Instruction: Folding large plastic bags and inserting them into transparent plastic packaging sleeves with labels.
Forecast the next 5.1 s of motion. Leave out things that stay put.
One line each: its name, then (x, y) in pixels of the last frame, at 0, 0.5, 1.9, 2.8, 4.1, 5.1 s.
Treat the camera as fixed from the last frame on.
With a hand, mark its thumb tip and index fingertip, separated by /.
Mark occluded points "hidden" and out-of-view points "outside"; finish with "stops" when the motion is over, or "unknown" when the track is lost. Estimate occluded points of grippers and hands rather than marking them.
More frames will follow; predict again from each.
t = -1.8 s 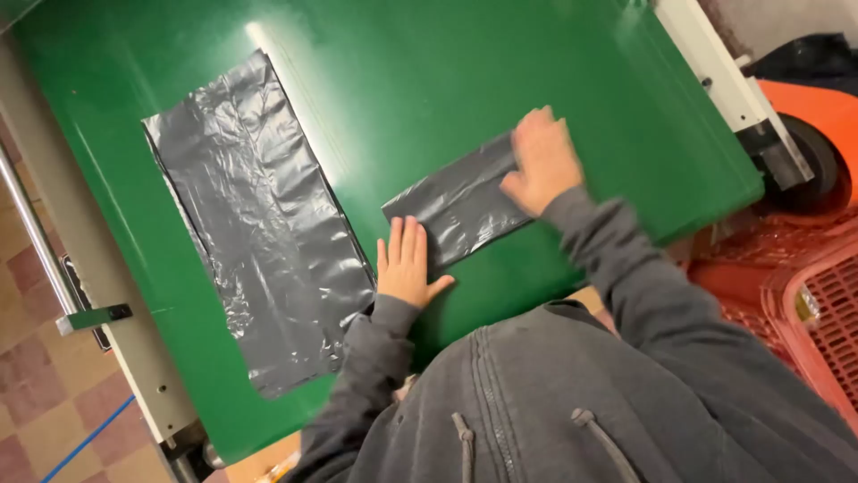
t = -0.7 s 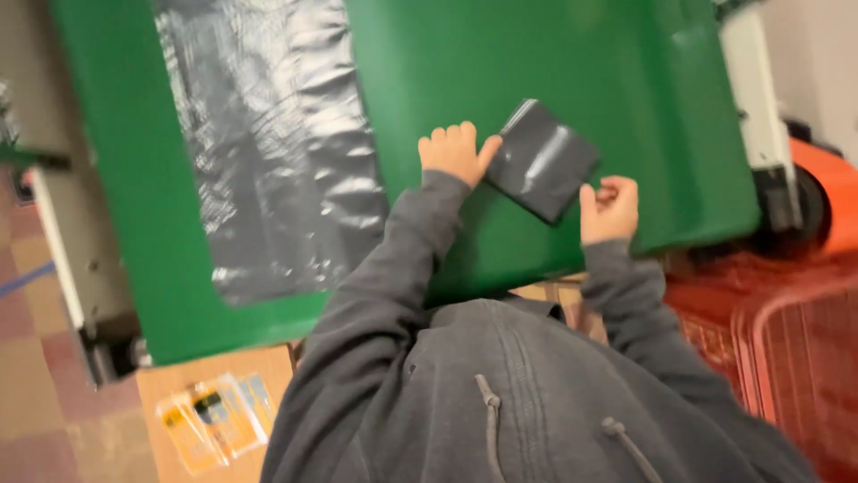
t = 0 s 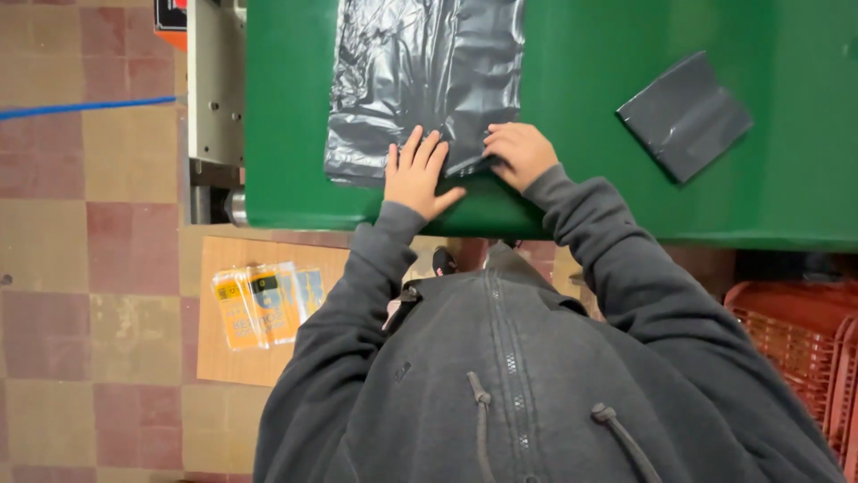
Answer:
dark gray plastic bag: (426, 74) (448, 86) (453, 37) (469, 76) (519, 126) (544, 151)
clear sleeve with yellow label: (272, 305) (272, 305) (272, 305) (272, 305) (272, 305) (215, 221)
left hand: (466, 193)/(445, 143) (376, 245)/(381, 226) (350, 20)/outside (406, 125)/(408, 120) (414, 202)/(411, 199) (264, 235)/(262, 229)
right hand: (483, 166)/(485, 153) (537, 223)/(520, 210) (548, 47)/(539, 33) (452, 114)/(474, 30) (537, 104)/(527, 90) (573, 140)/(572, 122)

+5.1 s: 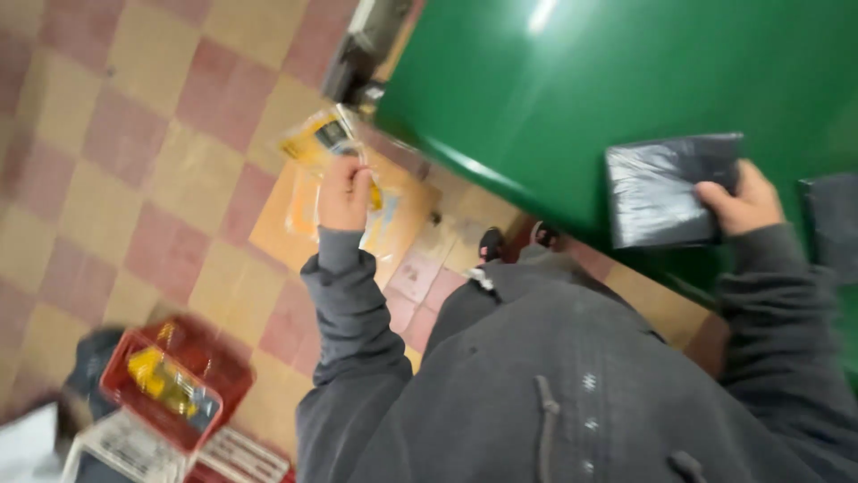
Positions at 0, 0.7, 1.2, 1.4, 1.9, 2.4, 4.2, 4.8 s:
dark gray plastic bag: (834, 225) (834, 225) (834, 225) (834, 225) (834, 225) (834, 225) (834, 225) (764, 252)
dark gray plastic bag: (670, 190) (610, 184) (566, 177) (550, 181) (582, 191) (574, 197) (569, 208) (569, 208)
clear sleeve with yellow label: (324, 145) (536, 90) (547, 81) (549, 79) (571, 94) (588, 121) (567, 205) (567, 205)
clear sleeve with yellow label: hidden (417, 217) (417, 217) (417, 217) (417, 217) (417, 217) (316, 197) (660, 162)
left hand: (365, 176)/(364, 169) (555, 134)/(550, 127) (580, 133)/(584, 115) (572, 124)/(582, 118) (619, 151)/(619, 142) (553, 181)/(533, 189) (311, 219)/(308, 214) (635, 219)/(633, 200)
right hand: (705, 191)/(711, 172) (647, 182)/(651, 172) (591, 174)/(607, 151) (576, 168)/(583, 147) (612, 161)/(633, 149) (635, 182)/(633, 181) (784, 204)/(827, 199) (733, 259)/(753, 261)

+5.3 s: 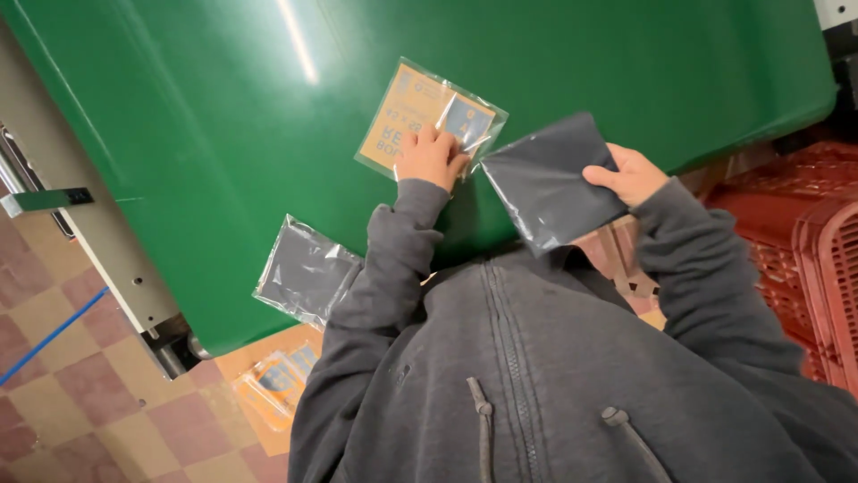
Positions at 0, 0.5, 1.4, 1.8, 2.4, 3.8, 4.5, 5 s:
dark gray plastic bag: (552, 181) (522, 197) (517, 195) (482, 187) (471, 190) (253, 264) (132, 332) (371, 293)
dark gray plastic bag: (308, 272) (308, 272) (308, 272) (308, 272) (308, 272) (308, 272) (303, 236) (375, 304)
clear sleeve with yellow label: (307, 271) (307, 271) (307, 271) (307, 271) (307, 271) (307, 271) (290, 244) (398, 322)
clear sleeve with yellow label: (430, 123) (432, 125) (444, 116) (434, 127) (436, 133) (239, 268) (280, 240) (401, 312)
left hand: (468, 162)/(449, 157) (474, 165)/(467, 132) (475, 175)/(479, 160) (434, 203)/(420, 216) (431, 206)/(424, 217) (250, 299)/(236, 305) (330, 283)/(334, 268) (382, 314)/(391, 314)
right hand: (584, 171)/(581, 160) (534, 189)/(534, 169) (513, 170)/(518, 152) (517, 155)/(523, 154) (504, 150)/(504, 140) (335, 187)/(342, 197) (362, 246)/(357, 228) (412, 306)/(426, 306)

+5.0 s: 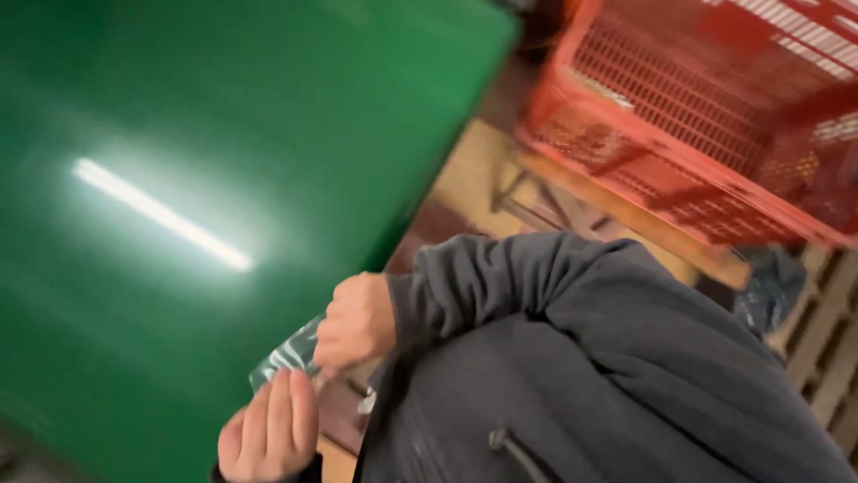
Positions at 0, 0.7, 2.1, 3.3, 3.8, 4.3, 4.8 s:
dark gray plastic bag: (292, 360) (671, 103) hidden hidden hidden hidden hidden
dark gray plastic bag: (290, 365) (670, 103) hidden hidden hidden hidden hidden
clear sleeve with yellow label: (288, 365) (680, 98) (683, 79) stops
clear sleeve with yellow label: (292, 357) (671, 109) hidden hidden hidden hidden hidden
dark gray plastic bag: hidden hidden outside (351, 113) (326, 103) (282, 65) (314, 87)
left hand: (296, 370)/(298, 365) (421, 263)/(423, 250) (415, 272)/(397, 243) (412, 211)/(408, 208) (236, 166)/(288, 165) (229, 132)/(197, 136) (213, 116)/(247, 78)
right hand: (318, 351)/(331, 345) (704, 104)/(712, 88) (442, 245)/(416, 192) (497, 171)/(469, 110) (425, 47)/(423, 42) outside outside

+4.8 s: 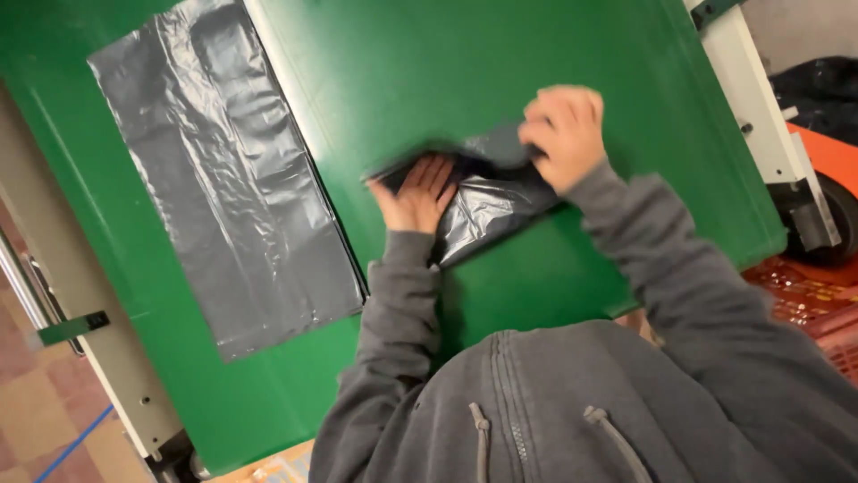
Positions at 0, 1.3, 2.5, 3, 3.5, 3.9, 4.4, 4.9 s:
dark gray plastic bag: (476, 192) (532, 227) (549, 209) stops
dark gray plastic bag: (225, 174) (225, 174) (301, 220) (388, 248) (397, 249) (390, 288) (413, 274) (418, 297)
left hand: (379, 176)/(420, 155) (471, 252)/(482, 249) (291, 382)/(285, 371) (263, 281)/(255, 274) (306, 271)/(285, 265) (258, 326)/(302, 304) (394, 319)/(365, 293) (403, 395)/(391, 395)
right hand: (531, 136)/(524, 132) (547, 261)/(542, 264) (359, 335)/(354, 327) (376, 210)/(389, 199) (368, 194)/(374, 179) (406, 307)/(395, 307) (357, 342)/(352, 288) (415, 394)/(388, 362)

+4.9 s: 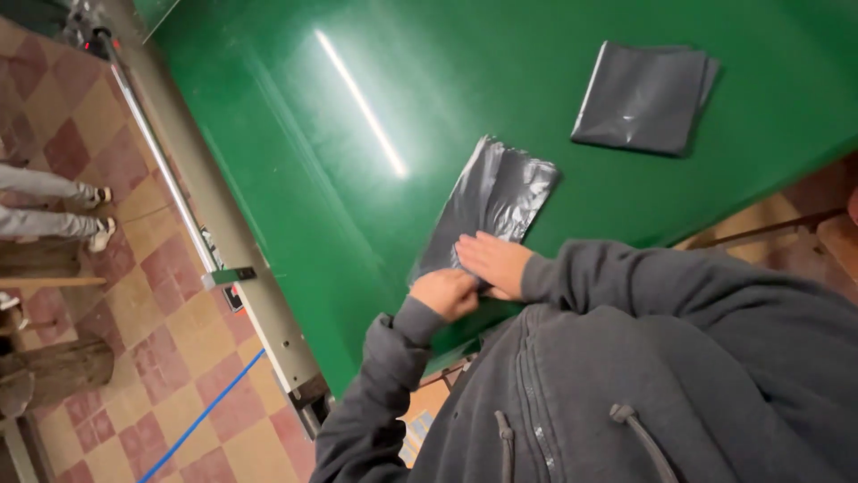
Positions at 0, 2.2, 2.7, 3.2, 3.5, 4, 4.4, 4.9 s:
dark gray plastic bag: (485, 215) hidden (536, 291) (494, 324) (472, 343) (462, 363) (456, 373) (450, 400)
clear sleeve with yellow label: hidden (382, 453) (297, 457) (414, 288) (414, 287) (413, 286) (412, 304) (445, 321)
left hand: (476, 294)/(463, 294) (393, 457)/(392, 462) (338, 447)/(339, 447) (457, 307)/(447, 307) (460, 306)/(445, 290) (457, 303)/(455, 299) (461, 324)/(460, 319) (441, 376)/(438, 386)

